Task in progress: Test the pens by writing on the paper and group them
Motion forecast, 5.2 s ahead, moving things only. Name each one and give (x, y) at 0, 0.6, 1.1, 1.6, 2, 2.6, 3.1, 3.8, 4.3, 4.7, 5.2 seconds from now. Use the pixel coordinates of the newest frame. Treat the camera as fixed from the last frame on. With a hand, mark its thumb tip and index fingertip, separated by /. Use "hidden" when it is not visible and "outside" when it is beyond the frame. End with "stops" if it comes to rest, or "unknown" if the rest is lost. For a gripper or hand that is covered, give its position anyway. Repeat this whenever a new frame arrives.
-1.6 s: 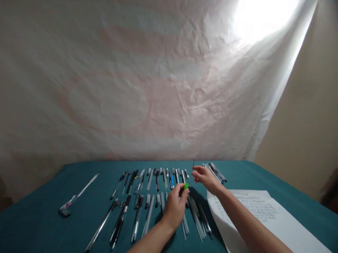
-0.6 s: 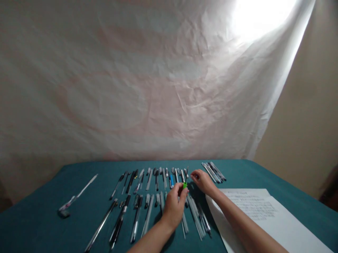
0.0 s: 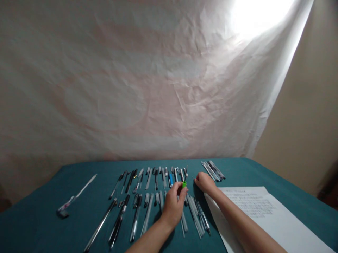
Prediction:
grey pen grip tip: (186, 171) (186, 171) (186, 171) (186, 171) (186, 171) (186, 172) (194, 158) (191, 160) (188, 167) stops
left hand: (186, 188)/(189, 189) (186, 189)/(188, 188) (187, 189)/(188, 190) (187, 189)/(189, 190) (186, 189)/(188, 190) (185, 189)/(187, 190) (186, 190)/(188, 190) (187, 190)/(188, 190) (186, 185)/(190, 183) (187, 183)/(191, 182) (188, 182)/(194, 185)
right hand: (196, 179)/(197, 181) (193, 170)/(191, 170) (191, 162)/(189, 162) (189, 165)/(187, 166) (187, 170)/(186, 171) (184, 169)/(186, 169) (191, 161)/(192, 165) (189, 164)/(189, 165) (186, 173)/(184, 171) (186, 175)/(187, 175) (188, 174)/(190, 177)

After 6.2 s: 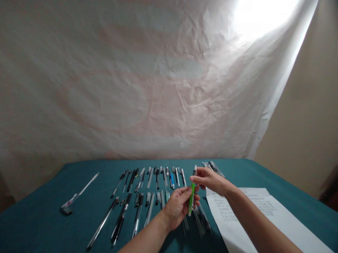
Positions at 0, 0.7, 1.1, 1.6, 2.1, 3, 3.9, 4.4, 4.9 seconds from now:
green pen: (192, 194) (192, 193) (193, 194) (193, 194) (193, 194) (191, 194) (189, 193) (192, 196) (211, 201)
grey pen grip tip: (195, 172) (194, 173) (196, 175) (196, 176) (195, 177) (191, 177) (189, 180) (191, 177) (209, 186)
left hand: (193, 187)/(198, 190) (192, 187)/(198, 190) (196, 189)/(199, 189) (196, 190)/(198, 190) (198, 193)/(197, 191) (196, 191)/(190, 191) (197, 192)/(187, 191) (198, 191)/(189, 190) (221, 226)/(221, 213)
right hand: (190, 178)/(194, 182) (195, 174)/(193, 174) (194, 176)/(198, 177) (193, 174)/(197, 176) (193, 175)/(196, 176) (191, 174)/(190, 177) (188, 173)/(185, 177) (198, 193)/(184, 185) (214, 205)/(201, 193)

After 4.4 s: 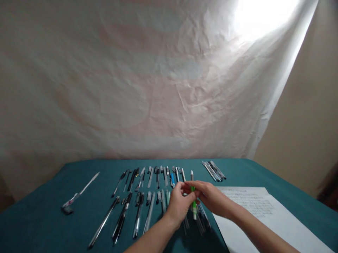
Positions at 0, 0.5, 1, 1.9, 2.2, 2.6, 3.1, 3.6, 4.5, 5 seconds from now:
green pen: (193, 195) (212, 200) (222, 195) (292, 206) (281, 197) (281, 197) (282, 203) stops
grey pen grip tip: (192, 176) (209, 185) hidden hidden hidden (264, 198) (264, 207) stops
white paper with handwriting: (259, 220) (259, 220) (259, 220) (256, 225) (252, 221) (255, 218) stops
left hand: (199, 190)/(190, 189) (221, 225)/(222, 212) (233, 249)/(223, 202) outside/(236, 242) outside/(234, 240) stops
right hand: (198, 192)/(185, 184) (214, 204)/(202, 192) (220, 193)/(212, 184) (284, 205)/(284, 197) (275, 195)/(275, 187) (264, 193)/(263, 197) (264, 202)/(268, 207) stops

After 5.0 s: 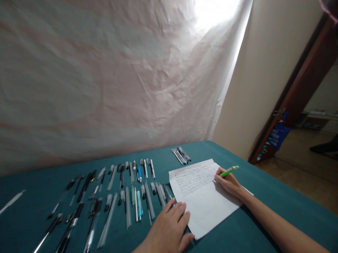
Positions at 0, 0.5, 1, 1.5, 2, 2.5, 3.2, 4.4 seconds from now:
green pen: (227, 173) (226, 173) (181, 206) (170, 206) (166, 200) (174, 162) (187, 157) (182, 156)
grey pen grip tip: (216, 180) (215, 176) (178, 183) (172, 181) (166, 179) (173, 152) hidden hidden
left hand: (194, 240)/(193, 216) (193, 241)/(192, 216) (194, 229)/(197, 218) (186, 226)/(184, 215) (185, 226)/(183, 214) (180, 217)/(178, 199) (177, 211)/(177, 205) (156, 203)/(162, 196)
right hand: (216, 177)/(218, 179) (214, 174)/(216, 177) (176, 191)/(175, 191) (168, 189)/(168, 191) (170, 182)/(165, 175) (174, 162)/(175, 166) (185, 153)/(187, 155) (169, 197)/(168, 191)

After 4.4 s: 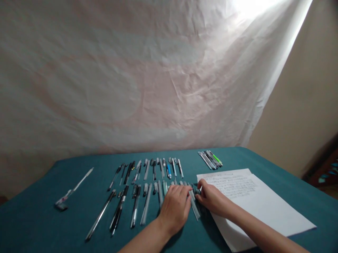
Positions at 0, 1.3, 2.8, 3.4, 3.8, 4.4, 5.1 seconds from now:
dark pen: (198, 192) (195, 193) (189, 183) (189, 182) (193, 187) stops
left hand: (190, 198)/(195, 193) (191, 192)/(192, 188) (190, 191)/(192, 187) (189, 190)/(192, 186) (192, 193)/(195, 190) stops
right hand: (199, 196)/(198, 190) (199, 200)/(198, 195) (199, 180)/(195, 180) (196, 190)/(189, 183) (201, 176)/(199, 172) (211, 168)/(209, 161) (214, 169)/(210, 161)

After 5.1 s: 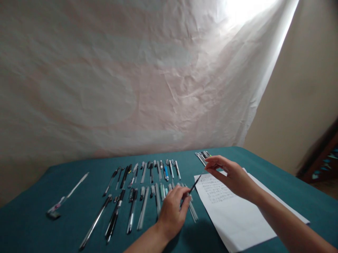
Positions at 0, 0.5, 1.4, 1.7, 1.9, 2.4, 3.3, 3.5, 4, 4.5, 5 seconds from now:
dark pen: (192, 189) (193, 189) (186, 184) (188, 185) (189, 186) (189, 188) (191, 190) (189, 191) stops
translucent pen grip tip: hidden hidden hidden (193, 194) (198, 185) (204, 164) (201, 169) (196, 174) (196, 177) stops
right hand: (209, 170)/(206, 162) (205, 174)/(201, 167) (190, 191)/(193, 190) (195, 197)/(195, 192) (197, 187)/(196, 189) (204, 169)/(203, 166) (198, 175)/(199, 176) (194, 179)/(194, 180) (192, 183)/(195, 185) (200, 171)/(193, 174) (199, 172)/(193, 173)

